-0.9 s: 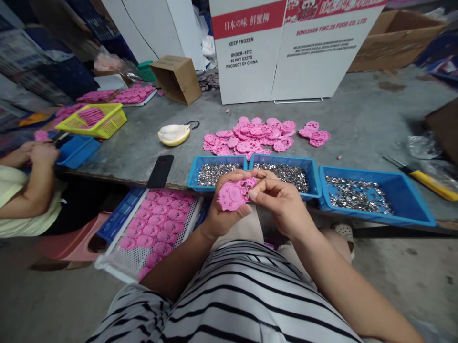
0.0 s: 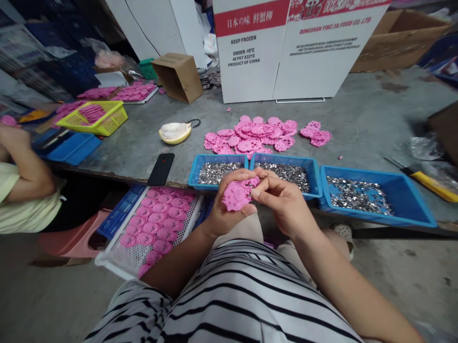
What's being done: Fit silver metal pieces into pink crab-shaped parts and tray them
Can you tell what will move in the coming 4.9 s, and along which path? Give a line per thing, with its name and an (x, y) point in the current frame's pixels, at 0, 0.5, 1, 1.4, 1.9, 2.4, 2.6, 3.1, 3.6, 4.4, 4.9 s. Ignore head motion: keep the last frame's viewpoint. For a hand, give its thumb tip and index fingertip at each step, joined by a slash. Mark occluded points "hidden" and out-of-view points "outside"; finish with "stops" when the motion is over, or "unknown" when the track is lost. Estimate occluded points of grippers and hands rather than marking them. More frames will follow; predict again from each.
pink crab-shaped plastic part: (240, 193) (241, 186) (245, 191) (266, 213) (265, 211) (267, 194) (265, 189) (251, 188) (249, 190) (259, 195) (262, 197)
small silver metal piece: hidden hidden hidden hidden (339, 180) (295, 193) (285, 192) (266, 186) (269, 190) (267, 194) (266, 198)
left hand: (256, 210)/(247, 178) (253, 195)/(246, 170) (254, 198)/(247, 174) (272, 219)/(272, 206) (276, 216)/(273, 207) (286, 201)/(276, 190) (287, 197)/(272, 184) (274, 192)/(260, 185) (273, 193)/(260, 181) (252, 169)/(272, 183) (257, 174)/(273, 182)
right hand: (249, 190)/(255, 196) (279, 174)/(283, 177) (337, 190)/(332, 187) (339, 189)/(330, 190) (339, 181)/(333, 182) (300, 193)/(298, 194) (287, 193)/(284, 194) (273, 196)/(264, 187) (271, 192)/(273, 196) (268, 192)/(270, 201) (267, 196)/(268, 204)

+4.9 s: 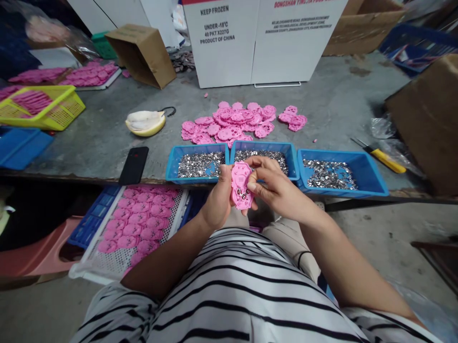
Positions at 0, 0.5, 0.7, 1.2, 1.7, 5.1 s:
pink crab-shaped plastic part: (241, 185) (241, 185) (240, 186) (241, 187) (241, 186) (120, 251)
left hand: (233, 161)/(252, 168) (234, 153)/(254, 166) (232, 158)/(254, 173) (229, 159)/(258, 176) (230, 158)/(258, 178) (126, 258)/(125, 265)
right hand: (247, 184)/(249, 191) (247, 182)/(254, 192) (246, 183)/(253, 192) (245, 185)/(254, 195) (245, 184)/(249, 190) (242, 129)/(253, 133)

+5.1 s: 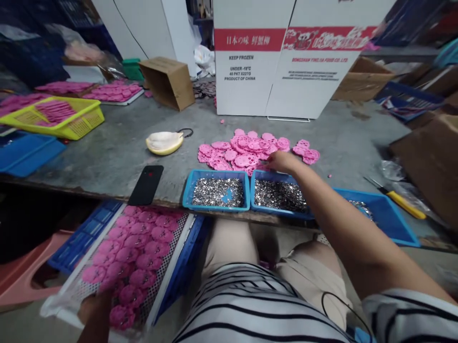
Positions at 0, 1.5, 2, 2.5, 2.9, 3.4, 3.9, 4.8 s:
small silver metal piece: hidden hidden (287, 194) (279, 233) (283, 222) (272, 232) (273, 231) hidden
left hand: (115, 293)/(112, 303) (283, 222)/(269, 216) (286, 228)/(269, 216) (292, 233)/(267, 216) (265, 211)/(267, 214) (250, 207)/(273, 205) (249, 205)/(271, 203) (251, 209)/(272, 217)
right hand: (260, 159)/(271, 165) (293, 194)/(284, 190) (290, 197)/(281, 195) (276, 239)/(284, 237) (283, 223)/(286, 231) (271, 230)/(279, 241) (271, 228)/(278, 238) (275, 197)/(275, 195)

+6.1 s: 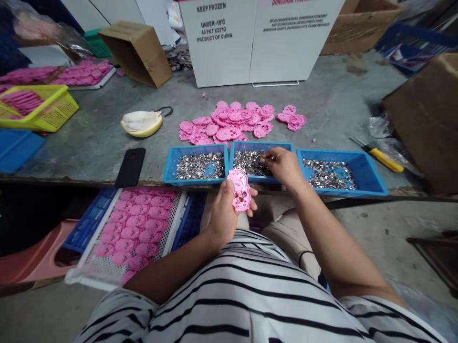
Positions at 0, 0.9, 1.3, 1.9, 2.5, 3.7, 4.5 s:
pink crab-shaped plastic part: (240, 190) (231, 186) (231, 184) (233, 182) (234, 183) (205, 187) (209, 187)
small silver metal piece: (262, 159) (249, 193) (249, 191) (247, 186) (246, 186) hidden hidden
left hand: (233, 175)/(245, 184) (251, 190)/(237, 184) (254, 189)/(237, 183) (239, 183)/(237, 160) (239, 185)/(234, 156) (203, 186)/(202, 170) (208, 185)/(206, 170)
right hand: (264, 160)/(261, 160) (249, 191)/(253, 195) (246, 192)/(254, 196) (247, 186)/(253, 192) (245, 186)/(252, 192) (215, 168)/(215, 170) (214, 168)/(215, 170)

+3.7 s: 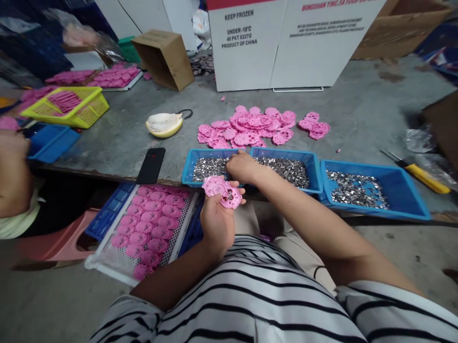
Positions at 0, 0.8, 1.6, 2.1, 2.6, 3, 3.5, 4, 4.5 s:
pink crab-shaped plastic part: (223, 191) (226, 192) (238, 189) (241, 192) (241, 193) (248, 190) (251, 196) (252, 195) (257, 198)
small silver metal piece: hidden hidden (255, 182) (256, 191) (257, 192) (266, 190) (261, 194) (260, 194) hidden
left hand: (221, 191)/(220, 174) (226, 190)/(224, 175) (253, 189)/(244, 180) (261, 194)/(249, 186) (263, 197)/(250, 186) (256, 198)/(249, 166) (267, 206)/(251, 170) (264, 206)/(255, 176) (258, 202)/(259, 181)
right hand: (231, 173)/(231, 174) (230, 173)/(230, 175) (258, 184)/(261, 188) (260, 192)/(257, 198) (257, 193)/(266, 199) (265, 188)/(269, 197) (261, 193)/(266, 204) (257, 197)/(266, 197) (339, 180)/(335, 176)

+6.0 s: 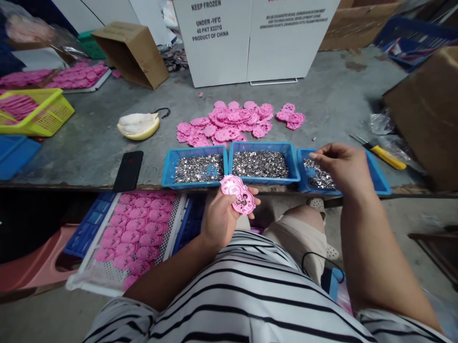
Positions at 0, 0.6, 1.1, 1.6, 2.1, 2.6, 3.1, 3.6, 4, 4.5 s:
pink crab-shaped plastic part: (238, 194) (236, 192) (235, 191) (234, 188) (231, 189) (238, 194) (243, 198) (244, 199) (242, 195) (223, 201)
small silver metal piece: (310, 155) (260, 181) (268, 180) (255, 184) (251, 185) (250, 189) (247, 197) (246, 202) hidden hidden
left hand: (239, 194)/(242, 185) (246, 194)/(242, 183) (244, 192)/(242, 183) (256, 194)/(240, 183) (252, 191)/(241, 185) (237, 181)/(241, 178) (246, 182)/(251, 177) (247, 187)/(249, 179) (255, 201)/(246, 184) (232, 218)/(227, 199)
right hand: (304, 156)/(313, 160) (259, 181)/(263, 184) (269, 179)/(272, 185) (256, 184)/(257, 191) (252, 187)/(254, 190) (250, 190)/(254, 199) (245, 196)/(251, 205) (246, 199)/(253, 205) (259, 182)/(260, 180) (248, 193)/(254, 192)

